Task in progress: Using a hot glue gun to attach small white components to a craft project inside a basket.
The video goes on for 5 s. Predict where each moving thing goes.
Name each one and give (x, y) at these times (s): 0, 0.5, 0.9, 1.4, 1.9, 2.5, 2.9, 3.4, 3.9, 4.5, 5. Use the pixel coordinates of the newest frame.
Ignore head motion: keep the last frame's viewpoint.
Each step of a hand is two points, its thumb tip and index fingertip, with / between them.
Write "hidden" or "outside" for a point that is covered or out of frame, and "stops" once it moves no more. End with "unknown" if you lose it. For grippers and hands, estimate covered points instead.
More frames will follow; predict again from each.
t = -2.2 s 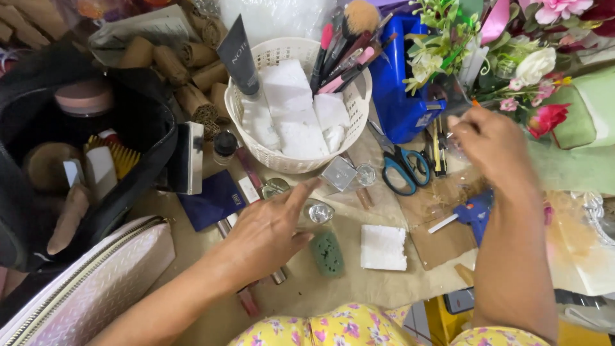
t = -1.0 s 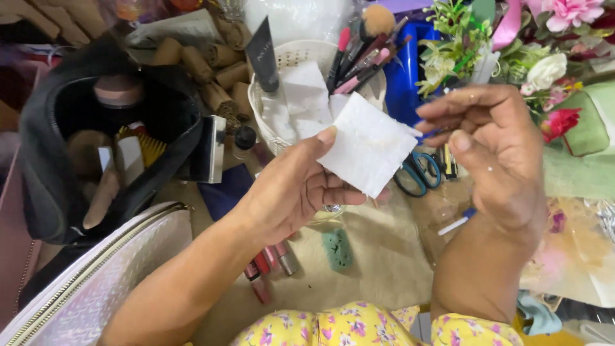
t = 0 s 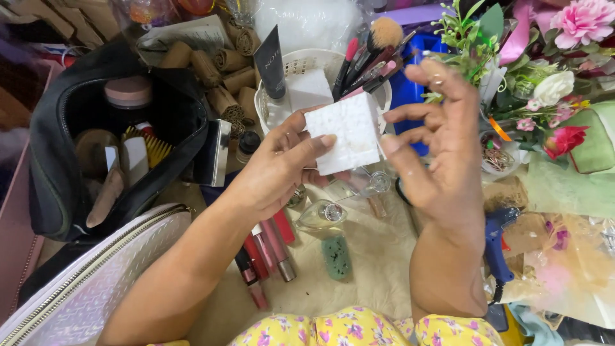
white square foam block: (344, 134) (315, 107) (282, 104) (343, 140) (351, 139) (358, 100) (341, 90) (332, 97) (331, 91) (313, 74) (308, 79)
strip of clear tape: hidden hidden hidden hidden hidden hidden hidden hidden hidden (437, 60) (364, 82)
left hand: (332, 138)/(333, 125) (300, 121)/(329, 108) (288, 116)/(332, 90) (317, 157)/(329, 112) (312, 166)/(346, 125) (350, 142)/(366, 68) (310, 91)/(344, 51) (312, 85)/(320, 85) (317, 80)/(317, 87) (312, 103)/(313, 101) (278, 96)/(304, 76)
right hand: (388, 143)/(429, 69) (461, 128)/(482, 79) (450, 133)/(466, 82) (444, 138)/(458, 86) (395, 134)/(416, 64) (383, 122)/(436, 55) (466, 102)/(534, 36) (466, 104)/(530, 37) (464, 104)/(519, 38) (432, 109)/(440, 67) (383, 93)/(370, 85)

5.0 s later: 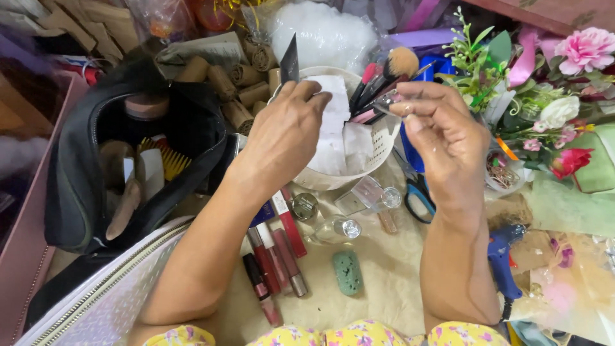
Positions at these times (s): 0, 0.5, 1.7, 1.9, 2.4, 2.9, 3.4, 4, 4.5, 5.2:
strip of clear tape: (389, 104) (378, 105) (404, 122) (407, 146) (409, 189) (400, 197) (387, 224) (331, 136) (317, 98) (335, 102)
left hand: (299, 113)/(324, 94) (316, 116)/(320, 119) (310, 116)/(326, 96) (375, 121)/(371, 100) (400, 184)/(406, 182) (388, 205)/(398, 199) (373, 240)/(384, 224) (298, 135)/(309, 113) (285, 116)/(300, 96) (321, 117)/(320, 115)
right hand: (409, 116)/(394, 107) (397, 111)/(384, 107) (421, 134)/(406, 126) (424, 146)/(413, 143) (407, 192)/(405, 198) (423, 189)/(402, 178) (397, 226)/(400, 225) (371, 139)/(357, 129) (345, 109)/(336, 93) (344, 108)/(339, 102)

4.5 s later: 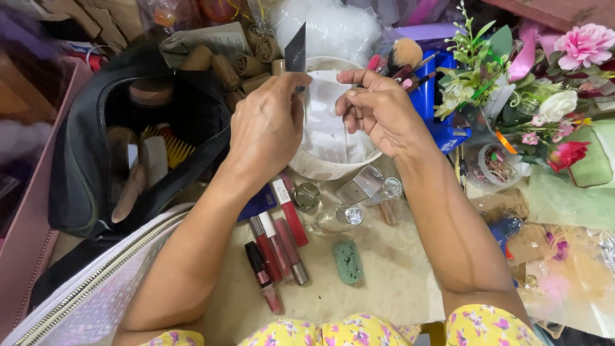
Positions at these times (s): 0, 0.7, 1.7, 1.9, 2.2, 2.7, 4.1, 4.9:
white square foam block: (325, 94) (336, 87) (344, 104) (346, 100) (343, 103) (342, 97) (341, 37) (335, 35)
blue hot glue gun: (504, 235) (504, 235) (504, 235) (504, 235) (501, 232) (506, 236) (347, 105) (347, 91)
strip of clear tape: (322, 85) (339, 91) hidden hidden hidden hidden hidden hidden
left hand: (291, 101)/(306, 81) (324, 105)/(323, 104) (326, 98)/(338, 77) (316, 106)/(341, 76) (310, 114)/(332, 78) (308, 108)/(333, 85) (324, 78)/(329, 10) (322, 72)/(321, 3)
right hand: (349, 97)/(340, 80) (348, 96)/(342, 91) (542, 202)/(528, 172) (536, 235)/(527, 228) (484, 252)/(511, 250) (496, 259)/(511, 256) (347, 128)/(365, 120) (353, 114)/(373, 115)

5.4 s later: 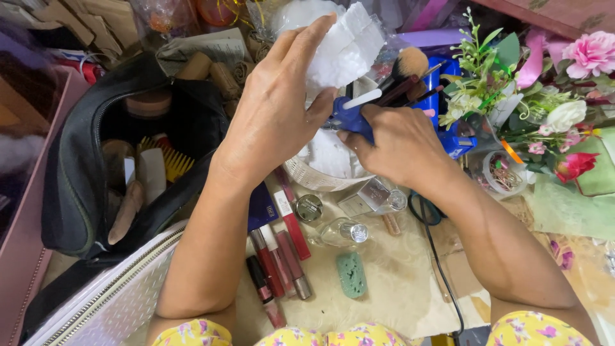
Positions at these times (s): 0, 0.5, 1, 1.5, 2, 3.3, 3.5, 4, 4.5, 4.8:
white square foam block: (343, 50) (342, 51) (342, 52) (341, 52) (341, 55) (348, 102) (345, 104) (345, 109) (345, 105) (346, 104)
blue hot glue gun: (351, 117) (361, 122) (355, 108) (358, 112) (354, 116) (592, 220) (594, 228) (523, 250) (501, 260) (501, 260)
bunch of makeup brushes: (404, 79) (404, 79) (404, 79) (404, 79) (404, 79) (404, 79) (404, 79) (404, 79) (404, 79) (370, 106)
left hand: (327, 89)/(329, 18) (327, 89)/(328, 18) (327, 91)/(328, 19) (329, 90)/(330, 22) (329, 92)/(329, 23) (313, 126)/(336, 102) (303, 134)/(331, 99) (306, 139)/(329, 101) (306, 135)/(329, 98) (310, 134)/(330, 97)
right hand: (343, 135)/(370, 140) (364, 137)/(397, 144) (352, 120)/(374, 125) (359, 129)/(383, 123) (374, 133)/(384, 125) (565, 235)/(564, 235) (569, 241)/(566, 264) (509, 260)/(520, 270) (524, 192)/(538, 190) (376, 69)/(358, 60)

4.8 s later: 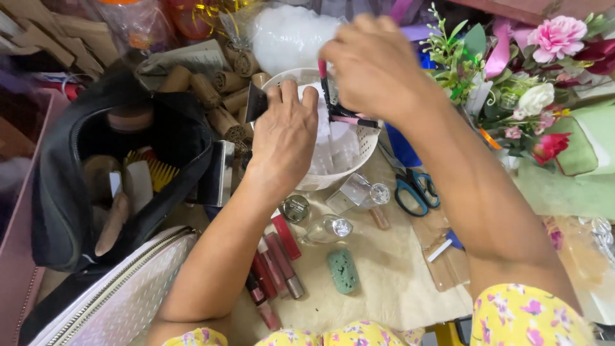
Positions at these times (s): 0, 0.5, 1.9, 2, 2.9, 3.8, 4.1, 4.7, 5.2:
white square foam block: (317, 104) (316, 99) (322, 101) (325, 102) (334, 106) stops
black cosmetic tube: (256, 102) (256, 102) (256, 102) (256, 102) (281, 126) (289, 143) (269, 199) (267, 211) (267, 211)
bunch of makeup brushes: (341, 104) (349, 103) (370, 92) (370, 92) (370, 92) (355, 75) (354, 73) (356, 73) (359, 69)
left hand: (288, 136)/(304, 99) (291, 126)/(306, 102) (289, 118)/(305, 109) (309, 123)/(310, 111) (251, 142)/(293, 130) (268, 114)/(278, 111) (256, 163)/(265, 168) (287, 141)/(271, 126) (343, 83)/(321, 78)
right hand: (343, 68)/(326, 61) (364, 78)/(364, 72) (439, 57)/(433, 52) (446, 88)/(439, 100) (383, 118)/(408, 134) (379, 74)/(390, 64) (387, 70)/(396, 72) (395, 128)/(402, 74) (346, 110)/(342, 87)

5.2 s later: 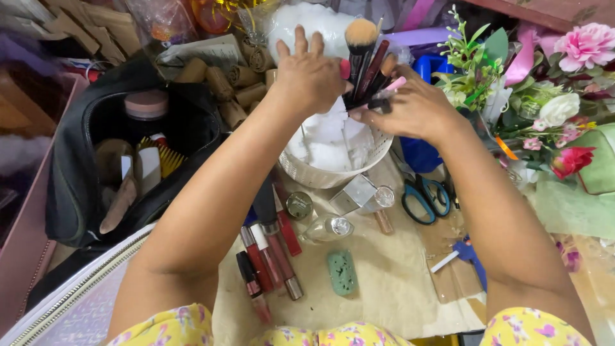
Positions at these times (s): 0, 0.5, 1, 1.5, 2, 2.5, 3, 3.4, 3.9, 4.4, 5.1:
left hand: (353, 84)/(332, 77) (356, 74)/(348, 71) (333, 71)/(349, 55) (321, 121)/(307, 92) (323, 95)/(317, 111) (325, 98)/(316, 118) (311, 102)/(322, 110) (315, 124)/(308, 112) (318, 131)/(310, 113) stops
right hand: (353, 110)/(351, 87) (348, 89)/(350, 72) (350, 87)/(354, 69) (350, 83)/(351, 65) (350, 85)/(352, 67) (352, 87)/(351, 77) (347, 84)/(360, 59) (373, 90)/(394, 45) (498, 128)/(490, 123) (447, 124)/(455, 147) (470, 146)/(468, 154)

